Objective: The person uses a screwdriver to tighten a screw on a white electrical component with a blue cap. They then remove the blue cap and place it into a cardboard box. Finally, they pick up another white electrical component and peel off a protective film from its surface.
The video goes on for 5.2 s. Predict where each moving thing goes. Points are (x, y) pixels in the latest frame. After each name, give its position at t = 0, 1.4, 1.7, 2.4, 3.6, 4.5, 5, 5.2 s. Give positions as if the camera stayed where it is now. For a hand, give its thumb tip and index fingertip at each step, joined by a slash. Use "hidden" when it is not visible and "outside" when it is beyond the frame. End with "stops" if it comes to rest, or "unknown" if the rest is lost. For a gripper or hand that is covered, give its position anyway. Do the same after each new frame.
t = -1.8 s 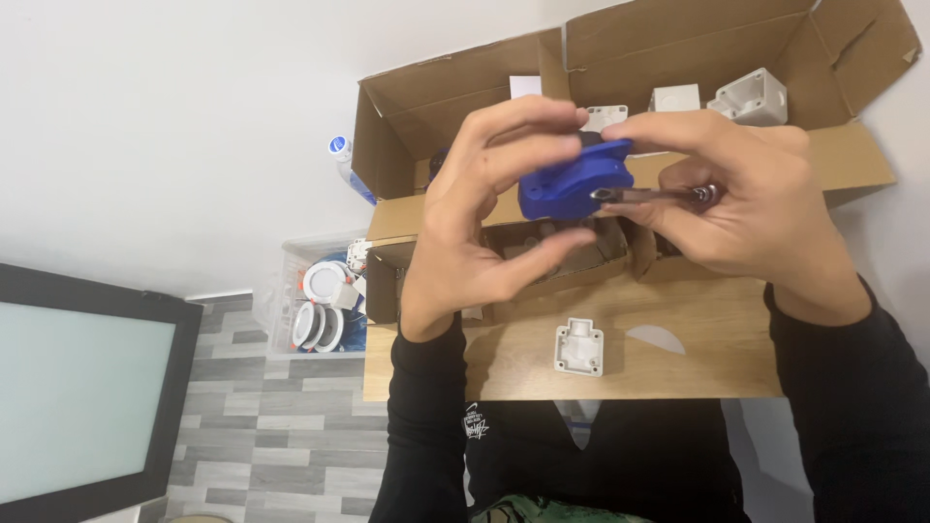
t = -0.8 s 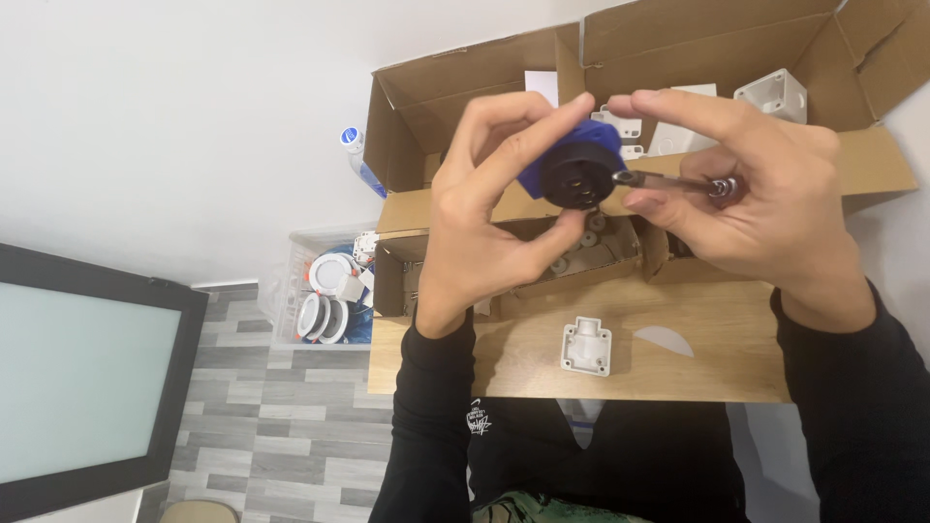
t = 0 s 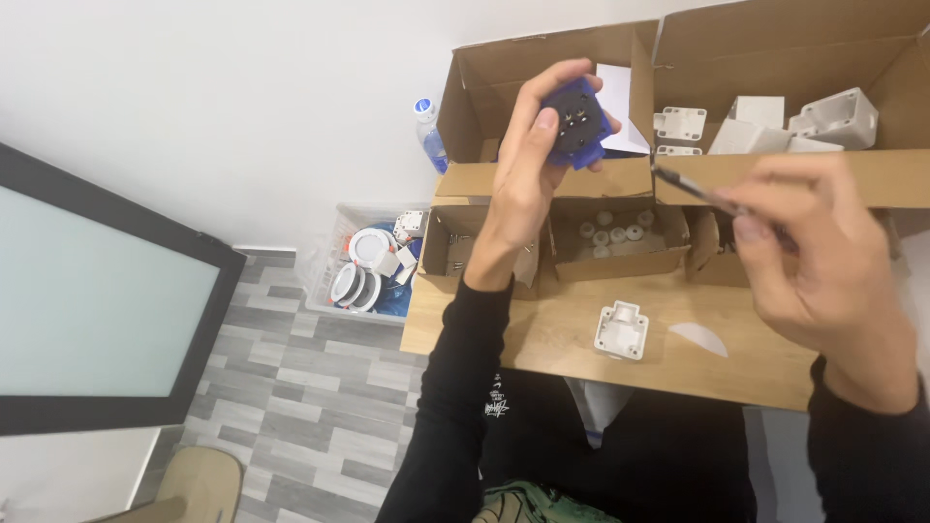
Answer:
blue and black electrical socket cap: (575, 123) (559, 147) hidden hidden hidden hidden hidden hidden
orange-handled screwdriver: (734, 208) (793, 319) (806, 324) (801, 333) (793, 330) stops
translucent semicircular plastic film: (699, 338) (699, 338) (699, 338) (699, 338) (699, 338) (723, 373) (671, 335) (663, 337)
left hand: (554, 112)/(583, 66) (541, 136)/(538, 136) (603, 209)/(604, 185) (655, 394)/(632, 310) (629, 357)/(604, 306) (628, 353)/(623, 301) (619, 355)/(625, 299) (647, 379)/(608, 300)
right hand: (744, 215)/(728, 189) (748, 320)/(740, 311) (760, 325)/(745, 312) (774, 360)/(783, 329) (677, 395)/(699, 336) (724, 359)/(718, 363) (647, 342)/(645, 326) (648, 340)/(645, 330)

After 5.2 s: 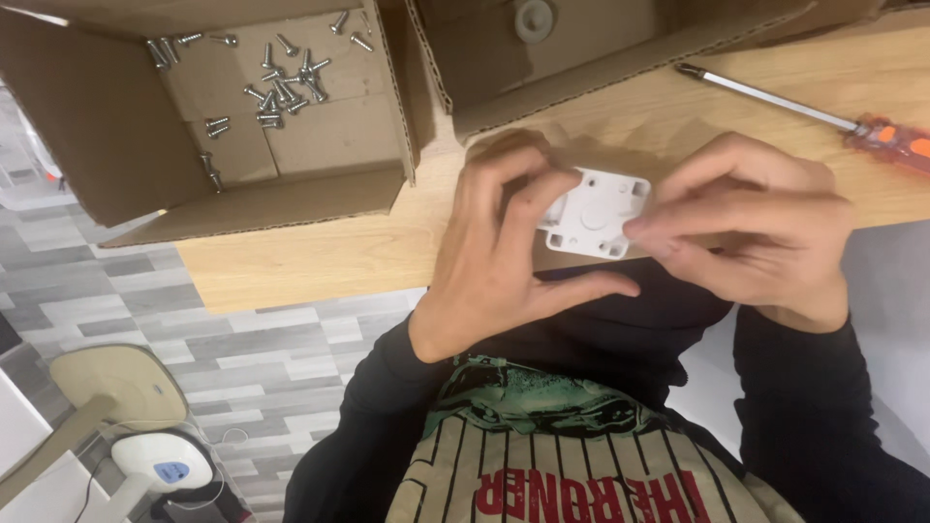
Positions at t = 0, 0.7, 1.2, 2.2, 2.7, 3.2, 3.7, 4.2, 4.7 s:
left hand: (632, 287)/(567, 174) (606, 246)/(587, 167) (602, 247)/(587, 168) (602, 245)/(587, 166) (600, 238)/(584, 165) stops
right hand: (645, 243)/(638, 221) (619, 229)/(615, 227) (616, 232)/(612, 227) (618, 229)/(614, 226) (613, 230)/(610, 222) (615, 227)/(610, 225) (608, 230)/(605, 226) stops

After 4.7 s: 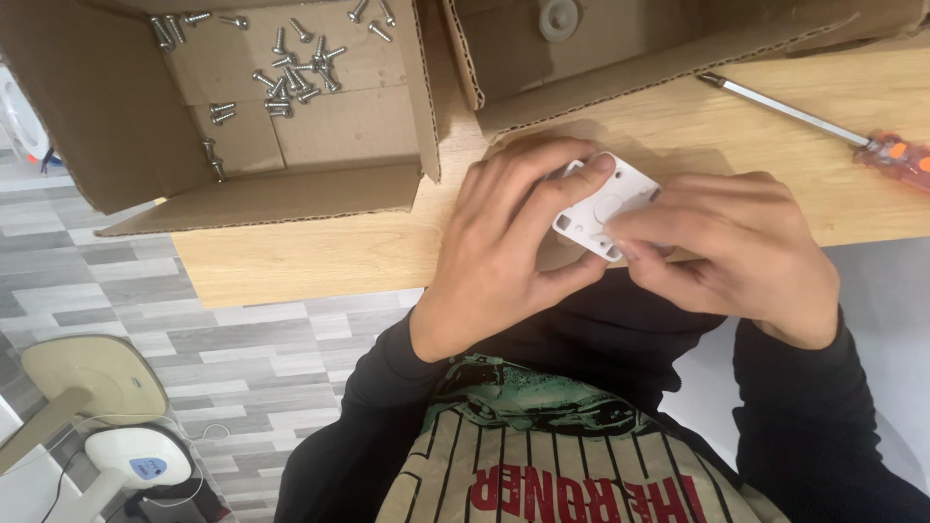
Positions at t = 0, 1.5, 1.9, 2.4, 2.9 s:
translucent semicircular plastic film: hidden (628, 235) (629, 231) (653, 243) (652, 251)
left hand: (605, 237)/(602, 168) (620, 237)/(601, 169) (625, 246)/(600, 170) (607, 230)/(559, 200) (603, 227)/(543, 219)
right hand: (618, 239)/(617, 235) (605, 214)/(603, 221) (601, 214)/(600, 216) (622, 231)/(621, 225) (617, 237)/(620, 230)

